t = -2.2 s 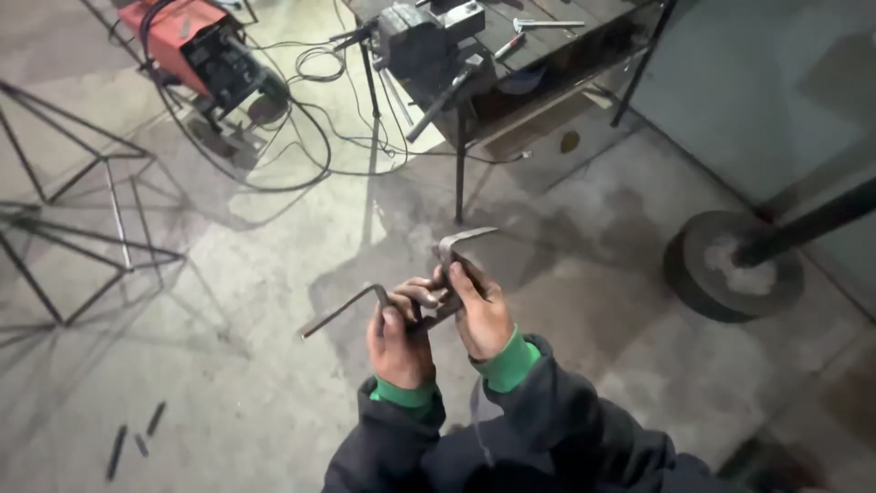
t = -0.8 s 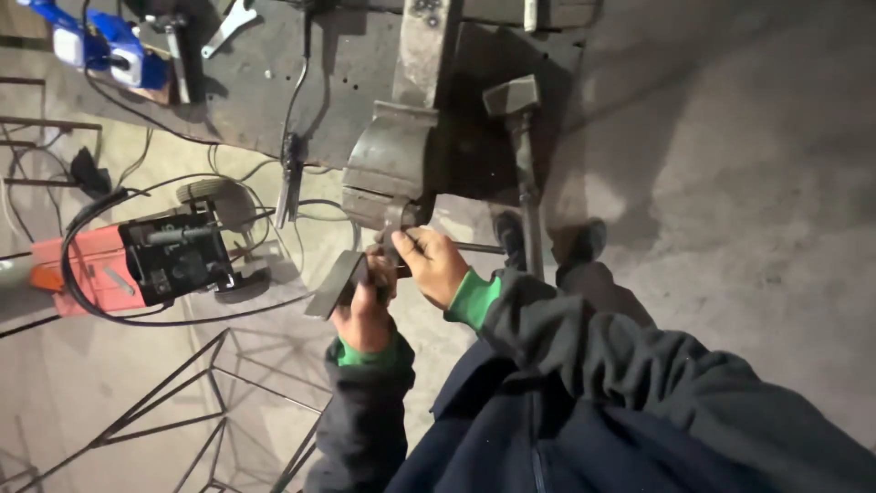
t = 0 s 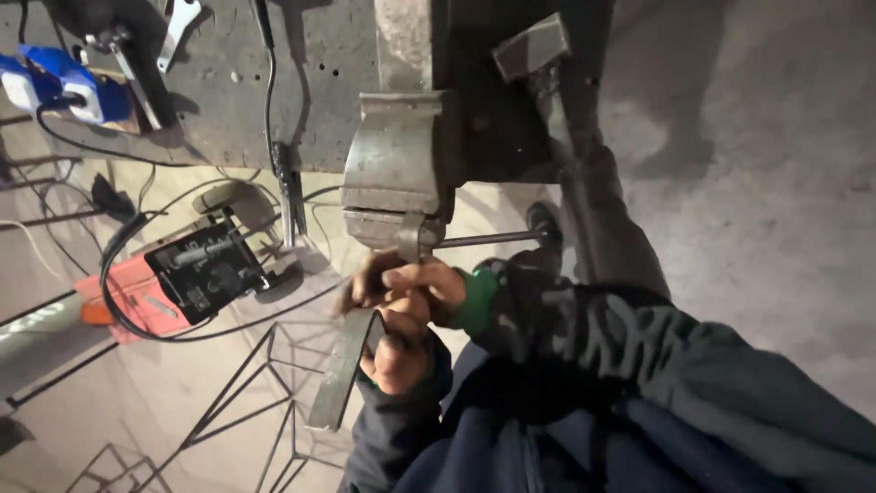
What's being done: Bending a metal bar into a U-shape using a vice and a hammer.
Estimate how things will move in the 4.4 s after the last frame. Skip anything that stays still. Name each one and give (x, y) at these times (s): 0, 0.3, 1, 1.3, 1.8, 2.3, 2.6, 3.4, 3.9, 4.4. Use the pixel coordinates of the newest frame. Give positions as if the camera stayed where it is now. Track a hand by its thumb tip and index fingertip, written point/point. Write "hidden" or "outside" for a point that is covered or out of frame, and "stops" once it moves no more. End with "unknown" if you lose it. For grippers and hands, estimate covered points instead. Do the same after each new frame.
bent flat metal bar: (376, 304) (382, 309) (378, 303) (375, 303) (368, 299) (373, 292) (340, 316) (371, 384) (266, 453) (331, 349)
left hand: (402, 319)/(412, 313) (389, 363)/(407, 358) (386, 350)/(401, 358) (381, 345)/(401, 357) (372, 340)/(389, 348) (374, 333)/(394, 346) (330, 369)/(356, 382) (307, 382)/(304, 361) (252, 431)/(279, 406) (316, 419)/(347, 400)
right hand: (394, 280)/(367, 297) (397, 283)/(406, 297) (400, 274)/(403, 296) (400, 274)/(394, 299) (393, 280)/(379, 302) (395, 266)/(380, 288) (362, 287)/(363, 307) (399, 311)/(399, 320) outside (342, 320)/(329, 335)

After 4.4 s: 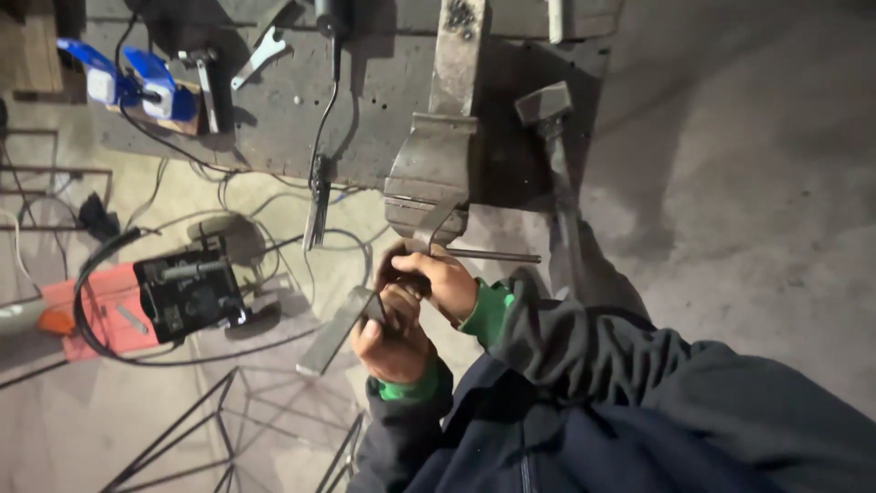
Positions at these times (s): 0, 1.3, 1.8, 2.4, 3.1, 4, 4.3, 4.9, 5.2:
bent flat metal bar: (386, 281) (391, 255) (396, 253) (381, 276) (398, 252) (404, 246) (413, 245) (417, 236) (405, 229)
left hand: (372, 331)/(390, 331) (390, 284)/(397, 269) (422, 247)/(410, 255) (400, 254)/(391, 261) (389, 285)/(401, 277) (404, 276)/(414, 253) (412, 265)/(408, 235) (417, 251)/(425, 246) (407, 241)/(428, 250)
right hand: (398, 259)/(382, 273) (422, 257)/(430, 254) (421, 234)/(422, 232) (446, 253)/(442, 251) (433, 233)/(423, 228) (431, 230)/(434, 242) (428, 227)/(430, 239) (424, 218)/(426, 230) (428, 225)/(430, 240)

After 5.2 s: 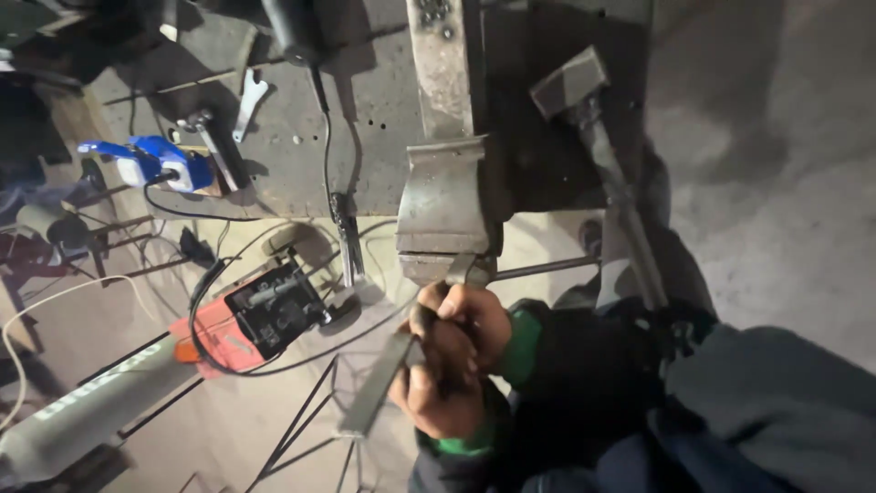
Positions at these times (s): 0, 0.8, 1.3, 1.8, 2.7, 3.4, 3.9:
bent flat metal bar: (416, 329) (401, 482) outside (503, 459) (524, 475) (604, 485) (637, 399)
left hand: (412, 369)/(446, 359) (344, 488)/outside outside (446, 481)/(435, 436) outside (523, 380)/(540, 342) (588, 240)/(592, 230)
right hand: (448, 304)/(454, 322) (413, 483)/(415, 470) (573, 477)/(532, 418) (685, 464)/(676, 435) (728, 436)/(737, 395) outside/(669, 486) (677, 430)/(710, 437)

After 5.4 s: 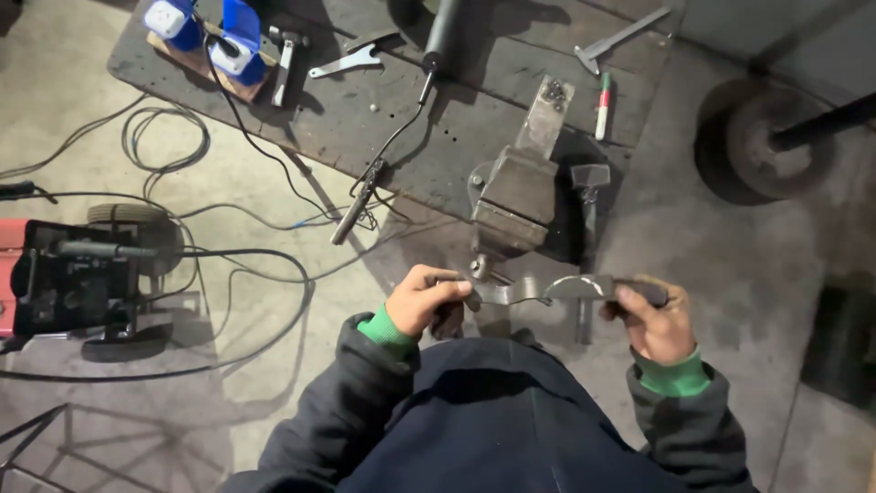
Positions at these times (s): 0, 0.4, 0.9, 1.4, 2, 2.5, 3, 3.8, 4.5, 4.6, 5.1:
bent flat metal bar: (537, 290) (530, 306) (546, 332) (613, 317) (732, 331) (746, 329) (654, 230) (546, 240) (564, 263) (562, 262) (542, 242)
left hand: (464, 284)/(470, 307) (466, 301)/(468, 322) (443, 327)/(455, 324) (574, 361)/(549, 337) (689, 374)/(673, 355) (668, 385)/(681, 362) (594, 309)/(582, 297) (507, 243)/(526, 204) (575, 253)/(582, 248) (575, 249)/(578, 248) (589, 251)/(558, 218)
right hand: (630, 286)/(620, 281) (588, 346)/(582, 312) (603, 330)/(595, 340) (637, 354)/(632, 342) (737, 395)/(752, 375) (754, 399)/(755, 353) (715, 330)/(714, 264) (565, 279)/(574, 264) (570, 278)/(558, 264) (570, 276)/(545, 266) (522, 245)/(516, 250)

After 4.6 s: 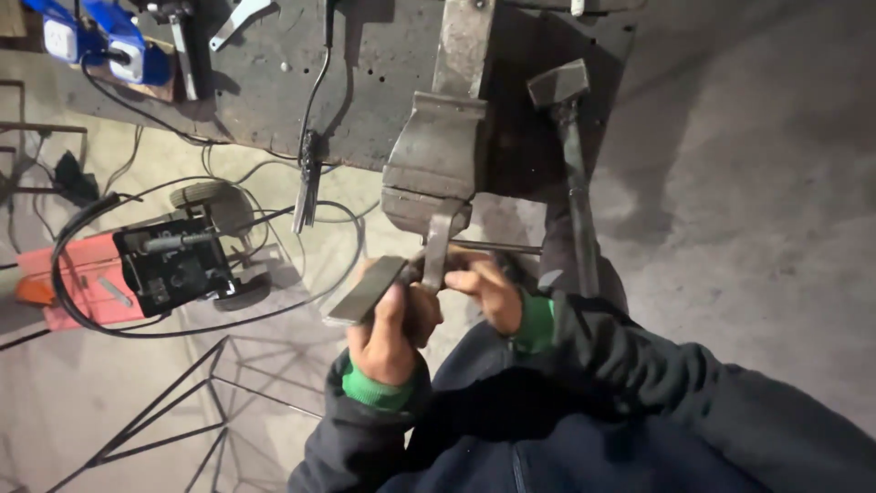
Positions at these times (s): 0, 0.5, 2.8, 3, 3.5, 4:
bent flat metal bar: (411, 277) (418, 237) (426, 245) (425, 253) (399, 278) (346, 401)
left hand: (383, 281)/(404, 269) (440, 257)/(413, 214) (480, 301)/(480, 274) (457, 260)/(468, 239) (376, 310)/(362, 273) (275, 364)/(310, 323)
right hand: (447, 277)/(426, 265) (426, 228)/(411, 241) (441, 263)/(430, 290) (439, 264)/(435, 281) (431, 260)/(413, 266) (373, 405)/(336, 352)

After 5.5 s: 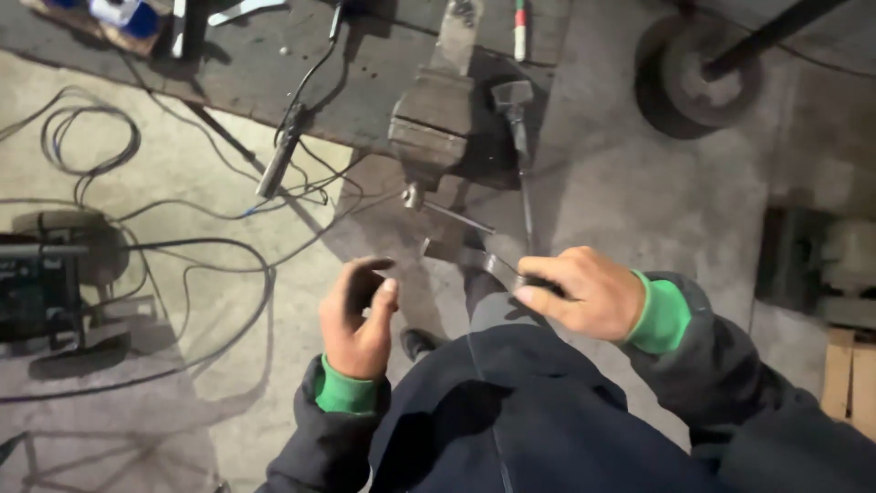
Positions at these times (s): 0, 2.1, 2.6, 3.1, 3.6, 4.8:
bent flat metal bar: (490, 266) (194, 59) outside outside outside outside
round-headed metal hammer: (41, 251) (41, 251) (66, 223) (85, 202) (47, 49) outside
right hand: (523, 294)/(531, 285) (212, 39)/(201, 18) outside outside outside outside

